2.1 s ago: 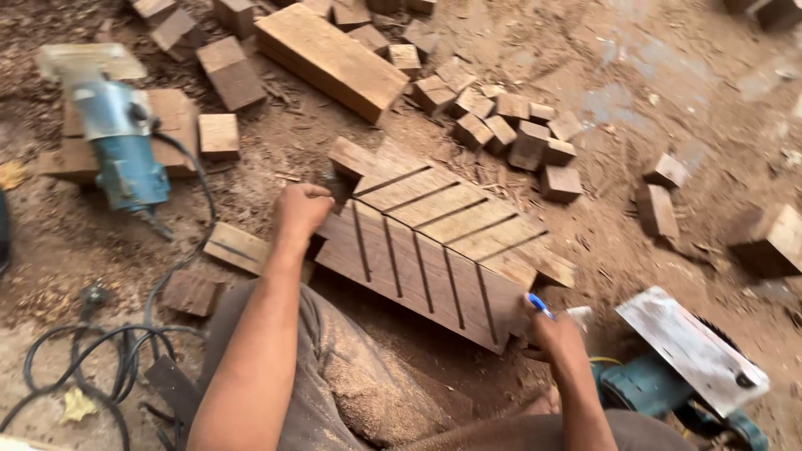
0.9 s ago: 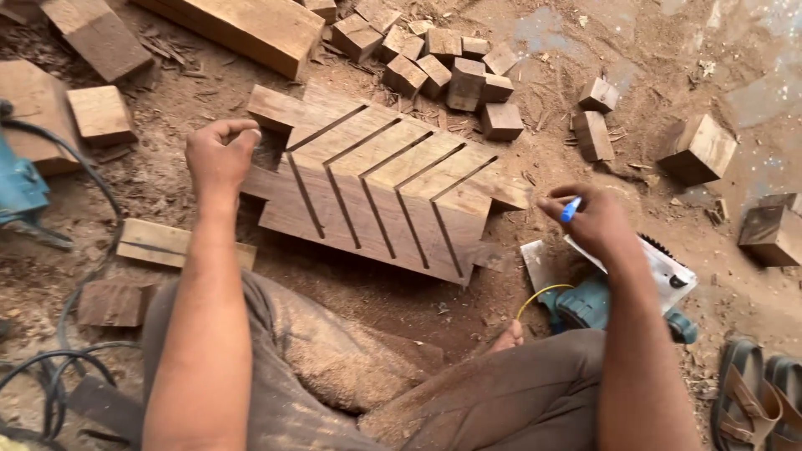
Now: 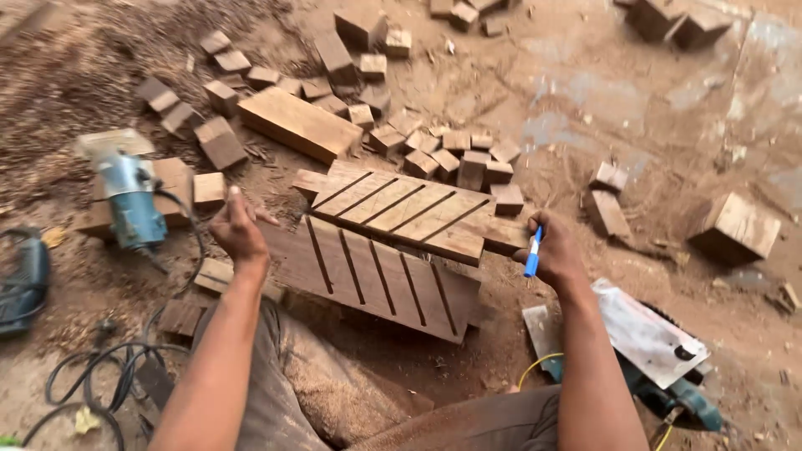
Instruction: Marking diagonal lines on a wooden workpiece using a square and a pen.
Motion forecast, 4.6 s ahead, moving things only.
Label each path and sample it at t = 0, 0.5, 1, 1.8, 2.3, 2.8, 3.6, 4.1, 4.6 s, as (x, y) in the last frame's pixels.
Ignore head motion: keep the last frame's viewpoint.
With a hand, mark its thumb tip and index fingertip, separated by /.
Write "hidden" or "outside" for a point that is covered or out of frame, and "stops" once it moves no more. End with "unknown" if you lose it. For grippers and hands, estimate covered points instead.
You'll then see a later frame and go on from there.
dark grooved wooden board: (373, 278) (301, 254) (325, 275) (265, 263) (276, 239) (278, 234) (285, 228) (256, 238) (278, 266)
light grooved wooden board: (403, 207) (434, 225) (467, 240) (483, 250) (481, 190) (486, 209) (502, 237) (455, 352) (416, 368)
blue and white pen: (534, 251) (609, 275) (629, 278) (659, 212) (614, 65) (646, 150) (675, 233) outside outside
left hand: (228, 188)/(250, 215) (260, 68)/(262, 132) (337, 200)/(307, 184) (187, 175)/(177, 204) (227, 124)/(209, 146) (221, 100)/(204, 128) (229, 83)/(223, 101) (215, 111)/(195, 128) (249, 146)/(236, 152)
right hand: (515, 258)/(534, 237) (539, 240)/(586, 238) (582, 236)/(640, 244) (601, 160)/(629, 182) (538, 61)/(550, 53) (608, 77)/(620, 97) (603, 220)/(665, 160) outside (571, 450)/(595, 416)

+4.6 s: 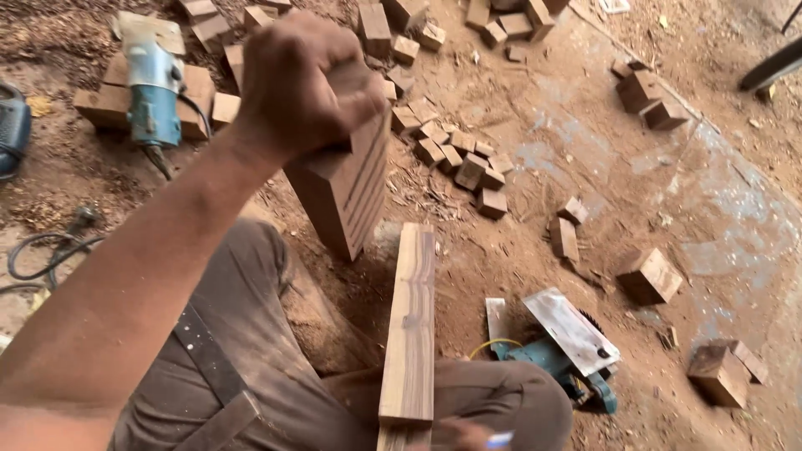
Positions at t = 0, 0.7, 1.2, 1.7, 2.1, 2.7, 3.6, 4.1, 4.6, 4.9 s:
dark grooved wooden board: (345, 188) (346, 183) (327, 193) (353, 203) (398, 225) (357, 221) (312, 201) (302, 232) (342, 257) (342, 257)
light grooved wooden board: (411, 326) (422, 303) (515, 209) (464, 222) (447, 222) (434, 228) (380, 219) (365, 235) (349, 228) (385, 215)
blue and white pen: (499, 440) (457, 250) (551, 267) (491, 270) (477, 251) (450, 270) (412, 248) (378, 244) (399, 257) (438, 237)
left hand: (365, 74)/(346, 76) (364, 75)/(344, 78) (348, 91)/(325, 92) (420, 109)/(367, 112) (509, 115)/(462, 136) (375, 279)/(357, 239) (347, 257)/(346, 251) (338, 263)/(327, 279) (280, 173)/(276, 170) (328, 159)/(311, 148)
right hand: (523, 429)/(544, 408) (434, 248)/(422, 254) (521, 247)/(555, 206) (459, 266)/(498, 212) (436, 259)/(492, 197) (408, 280)/(470, 210) (368, 258)/(425, 194) (344, 255)/(383, 206) (381, 279)/(402, 219) (419, 244)/(430, 217)

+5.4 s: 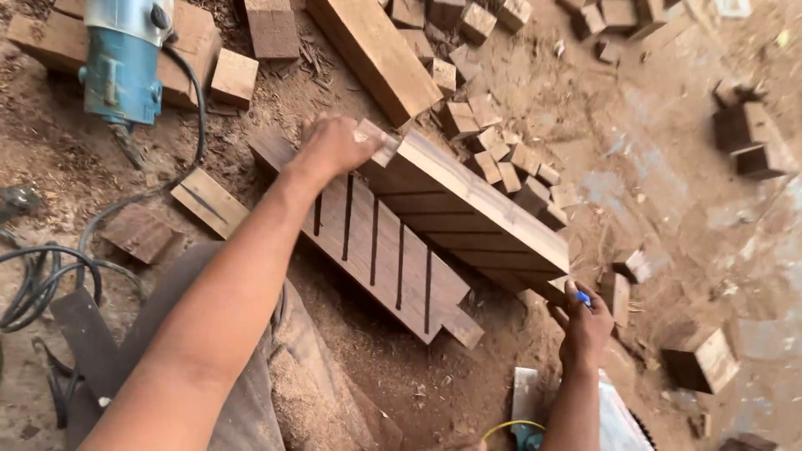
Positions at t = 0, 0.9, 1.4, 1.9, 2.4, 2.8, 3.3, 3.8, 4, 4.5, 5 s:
dark grooved wooden board: (373, 251) (373, 251) (373, 251) (373, 251) (373, 251) (373, 251) (383, 263) (414, 290) stops
light grooved wooden board: (466, 223) (441, 211) (447, 216) (450, 212) (458, 214) (441, 215) (448, 213) (472, 222) (466, 221) (469, 225) (464, 231)
blue and white pen: (581, 297) (546, 293) (536, 329) (531, 333) (525, 337) (497, 336) (505, 344) (539, 354) (578, 355) (550, 342) (548, 336)
left hand: (378, 137)/(357, 146) (361, 118)/(333, 134) (371, 135)/(357, 108) (364, 118)/(350, 120) (347, 111)/(333, 108) (322, 134)/(302, 129) (336, 147)/(329, 119) (357, 144)/(338, 130) (360, 108)/(336, 82) (376, 163)/(370, 127) (362, 190)/(352, 106)
right hand: (574, 285)/(570, 284) (539, 282)/(543, 305) (516, 328)/(537, 297) (513, 320)/(537, 302) (493, 358)/(543, 315) (465, 371)/(541, 294) (479, 382)/(518, 326) (503, 392)/(569, 311) (555, 333)/(577, 347) (533, 341)/(554, 311) (530, 331)/(554, 320)

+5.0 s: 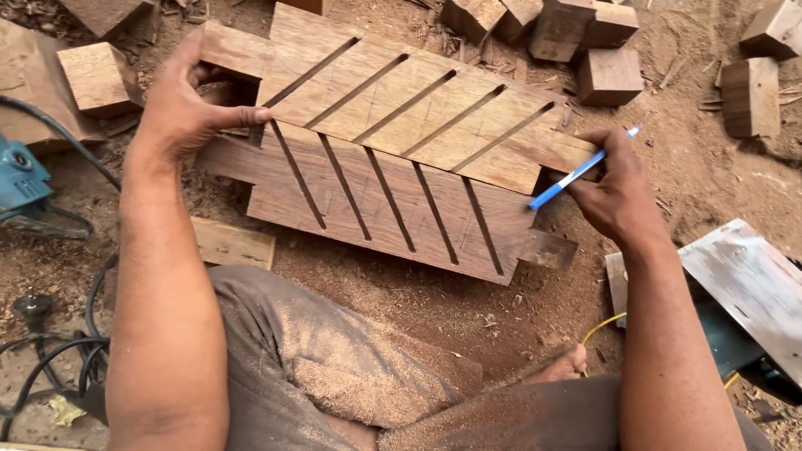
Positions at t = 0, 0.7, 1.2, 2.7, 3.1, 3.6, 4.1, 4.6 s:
light grooved wooden board: (407, 103) (407, 110) (406, 108) (409, 107) (376, 94) stops
blue and white pen: (580, 170) (587, 166) (588, 165) (578, 173) (614, 115) (614, 43) (647, 88) (658, 198)
metal try square: (95, 401) (95, 401) (95, 401) (95, 401) (95, 401) (95, 401) outside outside
left hand: (269, 122)/(209, 26) (261, 129)/(199, 42) (258, 127)/(202, 46) (262, 111)/(222, 25) (245, 223)/(206, 166) (300, 410)/(254, 369) (323, 421)/(283, 398) (310, 408)/(288, 378)
right hand: (554, 175)/(583, 148) (560, 174)/(589, 143) (555, 176)/(587, 145) (559, 178)/(579, 149) (599, 113)/(630, 102) (610, 40)/(604, 49) (645, 88)/(649, 88) (658, 193)/(652, 198)

